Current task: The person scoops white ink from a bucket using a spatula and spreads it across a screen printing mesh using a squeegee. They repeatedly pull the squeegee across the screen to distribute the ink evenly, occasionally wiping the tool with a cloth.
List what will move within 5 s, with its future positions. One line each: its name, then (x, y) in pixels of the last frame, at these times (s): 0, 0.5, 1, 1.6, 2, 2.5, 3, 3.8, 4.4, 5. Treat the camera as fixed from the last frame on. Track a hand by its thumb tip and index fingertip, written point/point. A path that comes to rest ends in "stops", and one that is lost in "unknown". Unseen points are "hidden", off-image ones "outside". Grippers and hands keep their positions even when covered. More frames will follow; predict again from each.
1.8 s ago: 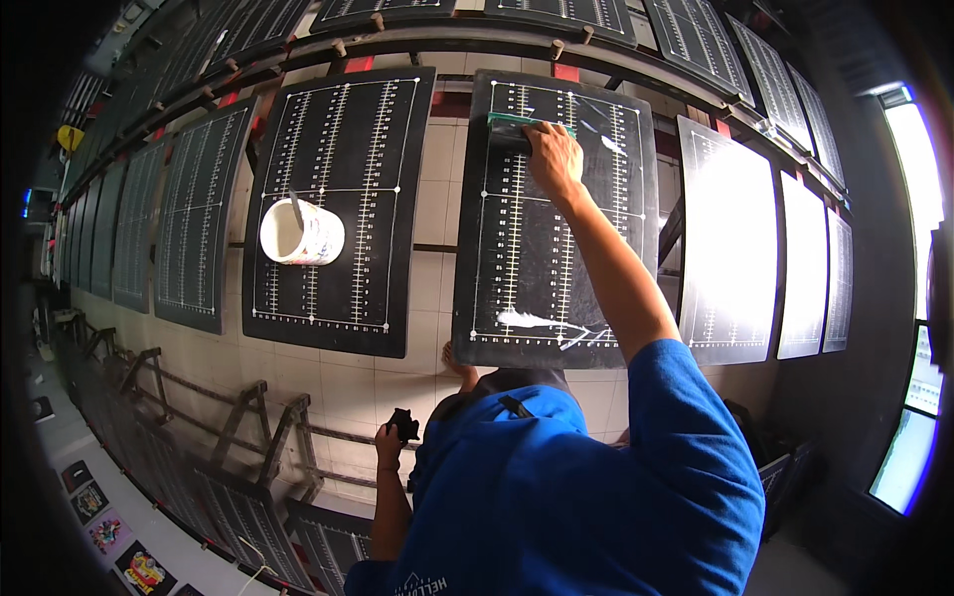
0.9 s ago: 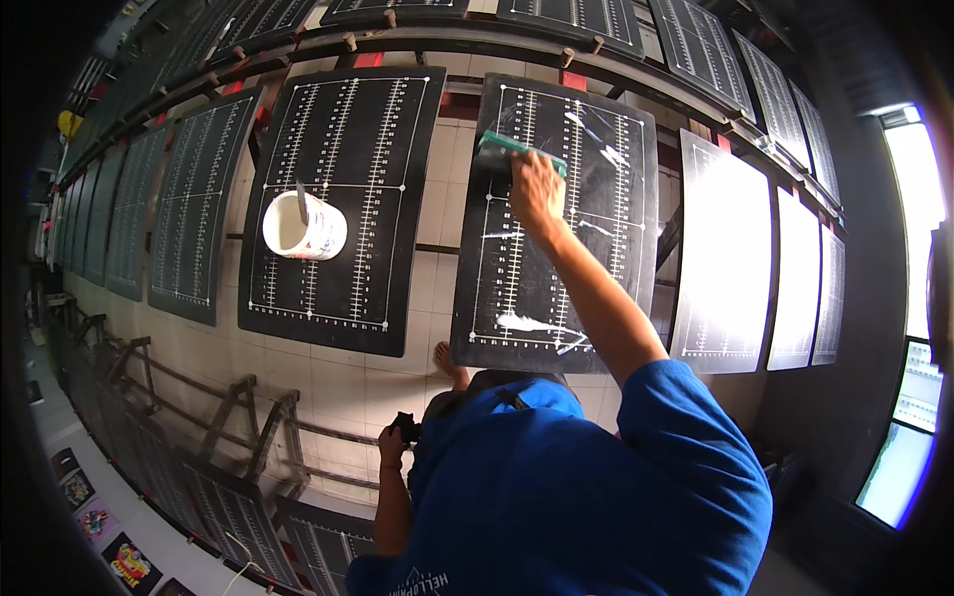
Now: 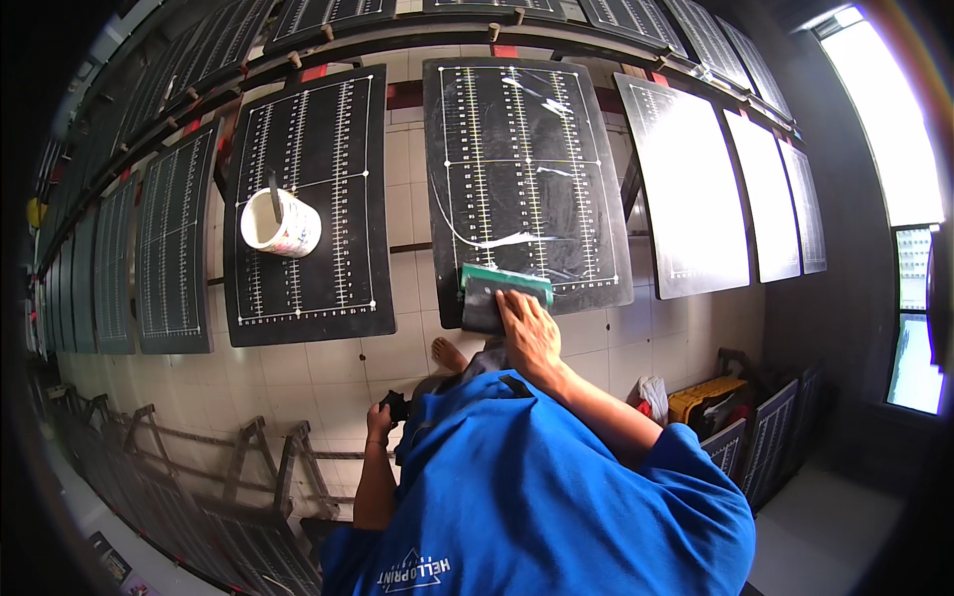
black squeegee with green blade: (501, 298) (561, 170) (555, 111) (516, 164) (538, 78) (576, 165) (566, 283) (547, 279) (536, 227) (541, 147)
small black cloth: (395, 405) (385, 412) (398, 396) (412, 401) (403, 397) (400, 394) (387, 389) (383, 420) (390, 403) (448, 409)
left hand: (388, 402)/(391, 403) (377, 408)/(380, 410) (389, 392)/(392, 392) (404, 397)/(409, 398) (393, 394)/(398, 394) (394, 389)/(396, 391) (383, 382)/(382, 384) (376, 413)/(375, 411) (381, 398)/(384, 396) (438, 413)/(441, 412)
right hand: (511, 324)/(500, 293) (572, 188)/(562, 166) (571, 127)/(556, 107) (532, 181)/(516, 160) (558, 85)/(541, 71) (594, 185)/(583, 161) (568, 309)/(567, 281) (542, 307)/(551, 287) (551, 249)/(548, 228) (559, 166)/(545, 151)

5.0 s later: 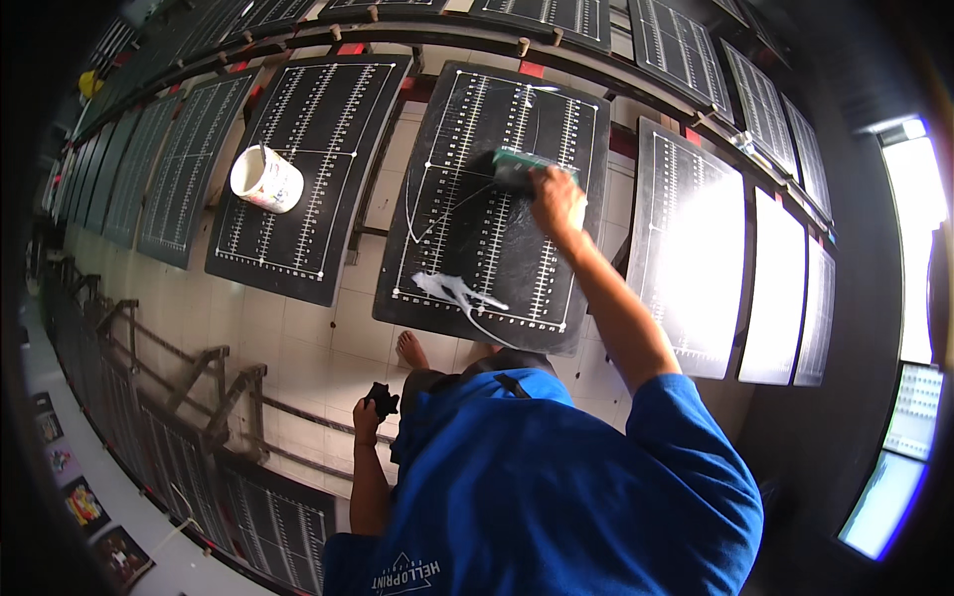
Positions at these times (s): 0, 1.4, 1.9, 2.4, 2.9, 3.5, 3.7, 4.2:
black squeegee with green blade: (529, 173) (582, 307) (461, 300) (469, 315) (480, 233) (430, 276) (433, 317) (427, 272)
small black cloth: (382, 399) (452, 445) (440, 437) (448, 442) (400, 440) (319, 372) (317, 374) (320, 386)
left hand: (371, 399)/(375, 399) (442, 448)/(445, 443) (430, 440)/(433, 437) (438, 445)/(441, 441) (392, 440)/(394, 435) (310, 370)/(313, 369) (310, 366)/(315, 367) (314, 378)/(318, 380)
right hand: (542, 196)/(533, 178) (609, 305)/(580, 303) (497, 299)/(464, 294) (501, 322)/(469, 308) (506, 248)/(480, 224) (453, 304)/(434, 272) (462, 338)/(443, 304) (447, 294)/(434, 262)

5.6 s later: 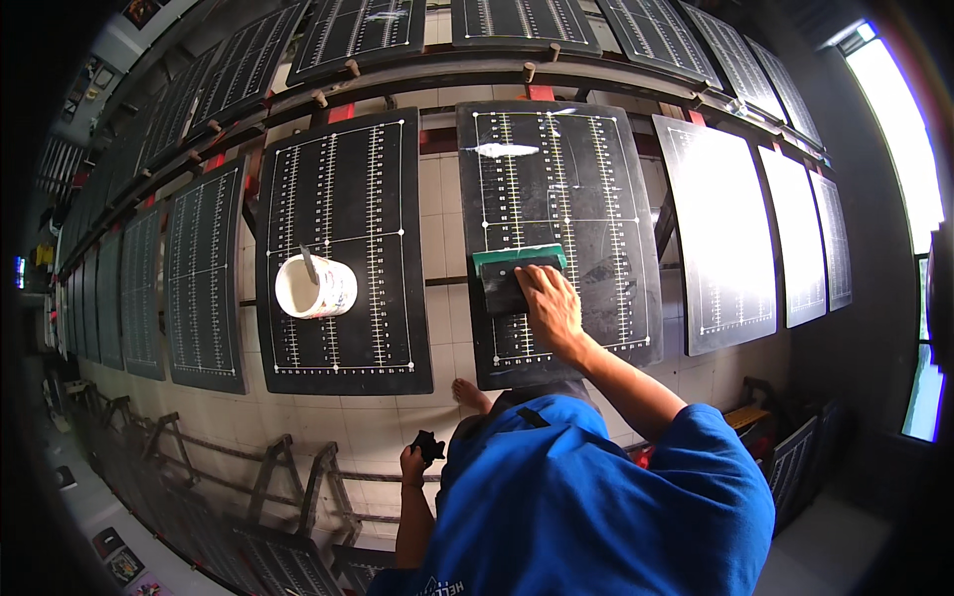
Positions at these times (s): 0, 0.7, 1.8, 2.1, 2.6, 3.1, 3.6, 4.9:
black squeegee with green blade: (517, 277) (495, 174) (555, 369) (561, 337) (597, 243) (571, 384) (599, 203) (531, 175)
small black cloth: (428, 447) (433, 452) (417, 436) (415, 439) (417, 449) (416, 439) (406, 447) (441, 451)
left hand: (418, 444)/(422, 445) (423, 452)/(427, 451) (410, 433)/(413, 432) (406, 435)/(410, 437) (407, 447)/(411, 449) (407, 435)/(409, 436) (396, 448)/(400, 449) (431, 449)/(435, 450)
right hand: (536, 289)/(520, 260) (519, 174)/(507, 167) (570, 389)/(558, 361) (578, 358)/(569, 330) (619, 261)/(609, 238) (587, 400)/(575, 377) (605, 216)/(601, 202) (552, 181)/(535, 167)

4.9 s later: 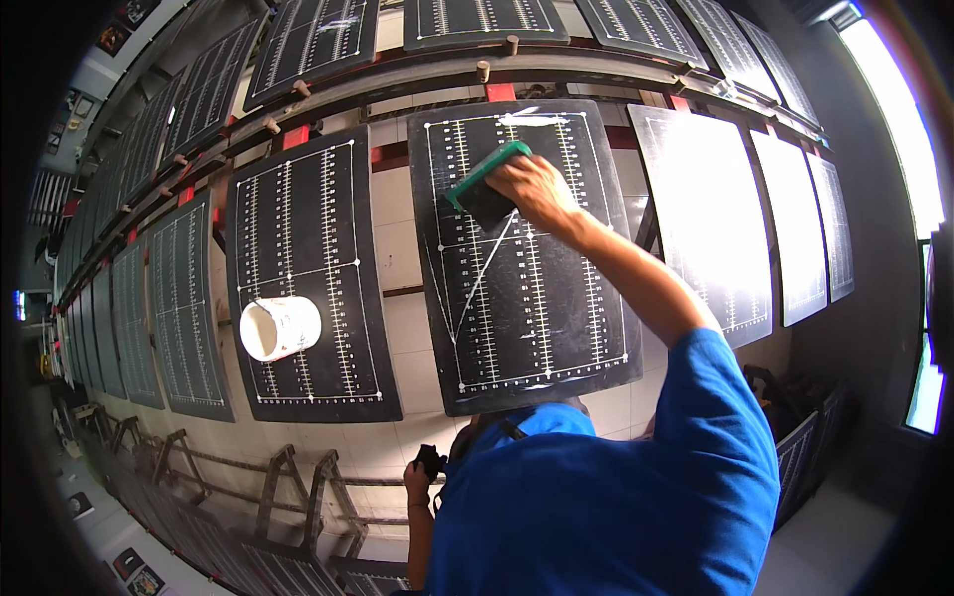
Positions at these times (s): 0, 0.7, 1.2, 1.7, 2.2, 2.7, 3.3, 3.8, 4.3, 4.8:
black squeegee with green blade: (489, 188) (585, 212) (538, 338) (583, 347) (552, 304) (545, 260) (507, 311) (554, 329) (460, 265) (453, 163)
small black cloth: (429, 462) (421, 468) (402, 436) (397, 480) (380, 448) (382, 466) (369, 445) (353, 446) (334, 443) (349, 475)
left hand: (420, 460)/(424, 461) (415, 465)/(418, 466) (395, 434)/(399, 434) (391, 475)/(394, 474) (372, 446)/(378, 446) (377, 464)/(381, 464) (361, 443)/(364, 445) (346, 440)/(351, 439) (326, 435)/(331, 434) (342, 472)/(346, 468)
right hand: (513, 193)/(493, 178) (610, 223)/(592, 204) (565, 352)/(551, 329) (585, 376)/(589, 353) (567, 324)/(562, 298) (565, 276)/(553, 252) (533, 326)/(520, 305) (548, 352)/(560, 337) (473, 264)/(480, 266) (463, 165)/(461, 169)

